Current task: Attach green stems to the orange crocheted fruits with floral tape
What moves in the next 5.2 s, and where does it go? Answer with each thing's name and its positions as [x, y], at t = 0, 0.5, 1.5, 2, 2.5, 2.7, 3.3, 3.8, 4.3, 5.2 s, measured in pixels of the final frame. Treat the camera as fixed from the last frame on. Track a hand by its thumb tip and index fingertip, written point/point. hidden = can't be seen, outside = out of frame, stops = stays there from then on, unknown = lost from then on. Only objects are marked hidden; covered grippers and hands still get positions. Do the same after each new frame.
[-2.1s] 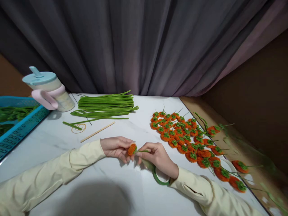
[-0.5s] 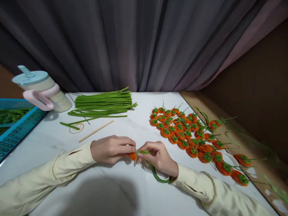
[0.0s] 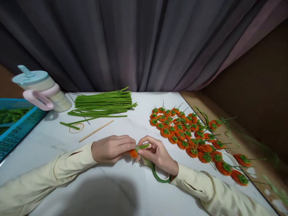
left hand: [128, 150]/[137, 151] [128, 146]/[136, 147] [131, 149]/[137, 149] [130, 148]/[137, 146] [128, 146]/[138, 149] [130, 149]/[138, 151] [126, 148]/[135, 154] [132, 154]/[134, 154] [132, 158]/[134, 156] [127, 150]/[137, 151]
right hand: [138, 151]/[139, 147] [142, 146]/[144, 139] [139, 146]/[140, 141] [140, 147]/[140, 146] [141, 149]/[140, 147] [143, 151]/[140, 145] [139, 156]/[139, 146] [140, 153]/[140, 150] [140, 152]/[140, 151] [143, 151]/[139, 150]

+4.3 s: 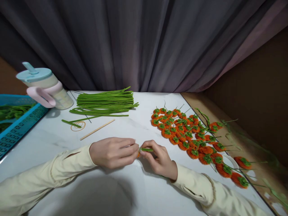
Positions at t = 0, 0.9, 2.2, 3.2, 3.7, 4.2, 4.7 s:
orange crocheted fruit with green stem: [138, 154] [137, 153] [136, 149] [136, 142] [137, 144] [136, 147] [135, 152]
left hand: [134, 157]/[136, 155] [129, 149]/[139, 150] [132, 148]/[137, 147] [133, 152]/[135, 150] [132, 147]/[138, 145] [133, 144]/[139, 144] [135, 154]/[137, 151]
right hand: [142, 151]/[142, 151] [145, 150]/[141, 149] [140, 146]/[139, 147] [140, 141]/[142, 144] [140, 145]/[141, 141] [140, 145]/[141, 146] [141, 150]/[141, 149]

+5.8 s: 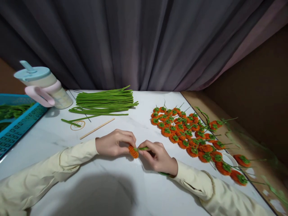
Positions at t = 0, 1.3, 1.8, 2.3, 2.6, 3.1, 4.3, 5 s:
orange crocheted fruit with green stem: [134, 152] [133, 144] [131, 152] [131, 147] [131, 150] [131, 144] [133, 144] [130, 147]
left hand: [134, 151]/[136, 152] [131, 142]/[137, 138] [134, 158]/[136, 159] [133, 158]/[133, 150] [135, 149]/[134, 148] [137, 138]/[134, 146] [137, 154]/[136, 146] [135, 142]/[134, 150]
right hand: [141, 151]/[139, 153] [138, 149]/[139, 153] [139, 153]/[140, 155] [137, 152]/[139, 154] [143, 155]/[137, 153] [143, 155]/[135, 149] [141, 147]/[140, 149] [141, 155]/[136, 152]

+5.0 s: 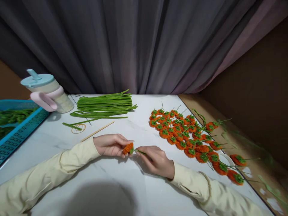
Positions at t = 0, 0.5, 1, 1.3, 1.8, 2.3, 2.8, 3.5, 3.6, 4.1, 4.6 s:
orange crocheted fruit with green stem: [129, 148] [132, 141] [133, 138] [131, 138] [131, 137] [131, 136] [130, 136] [130, 136] [130, 136] [131, 139] [132, 141]
left hand: [134, 143]/[133, 151] [134, 144]/[134, 142] [133, 146]/[136, 140] [133, 147]/[133, 152] [134, 147]/[133, 153] [134, 148]/[133, 153] [130, 139]/[130, 146] [128, 140]/[133, 135] [129, 140]/[133, 130] [131, 141]/[135, 137] [130, 143]/[136, 139]
right hand: [140, 155]/[135, 153] [138, 142]/[139, 147] [139, 144]/[136, 148] [135, 151]/[134, 154] [135, 151]/[133, 154] [135, 150]/[134, 152] [136, 149]/[136, 151] [137, 145]/[136, 147] [138, 143]/[136, 144] [140, 138]/[138, 141] [138, 139]/[138, 144]

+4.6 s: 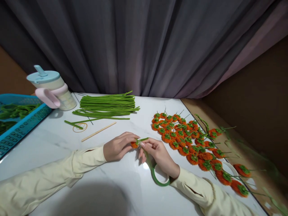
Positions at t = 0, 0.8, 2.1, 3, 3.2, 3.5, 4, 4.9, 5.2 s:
orange crocheted fruit with green stem: [135, 144] [135, 147] [135, 150] [135, 151] [135, 152] [134, 156] stops
left hand: [132, 146]/[139, 142] [133, 149]/[141, 146] [131, 150]/[140, 147] [131, 152]/[140, 149] [132, 153]/[140, 150] [132, 158]/[139, 155] [132, 158]/[140, 154] [131, 156]/[140, 153] [131, 154]/[140, 152]
right hand: [142, 142]/[140, 147] [139, 145]/[139, 149] [139, 147]/[140, 149] [139, 148]/[139, 151] [139, 149]/[139, 151] [141, 154]/[140, 150] [141, 154]/[137, 154] [140, 153]/[140, 152] [140, 153]/[139, 152]

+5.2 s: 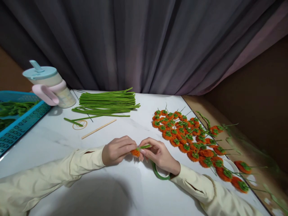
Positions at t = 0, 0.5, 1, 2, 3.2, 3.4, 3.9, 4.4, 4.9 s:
orange crocheted fruit with green stem: [136, 152] [136, 153] [136, 153] [134, 149] [135, 141] [135, 142] [134, 143] [136, 143] [136, 146]
left hand: [132, 151]/[140, 149] [134, 152]/[140, 151] [139, 153]/[136, 153] [139, 147]/[137, 148] [139, 140]/[137, 142] [138, 142]/[136, 143] [137, 141]/[135, 146] [135, 148]/[142, 144] [138, 146]/[140, 148]
right hand: [140, 150]/[140, 149] [140, 152]/[140, 151] [144, 154]/[140, 158] [142, 155]/[139, 153] [141, 145]/[139, 145] [143, 148]/[138, 146] [142, 152]/[137, 151] [142, 146]/[142, 149] [143, 147]/[141, 150]

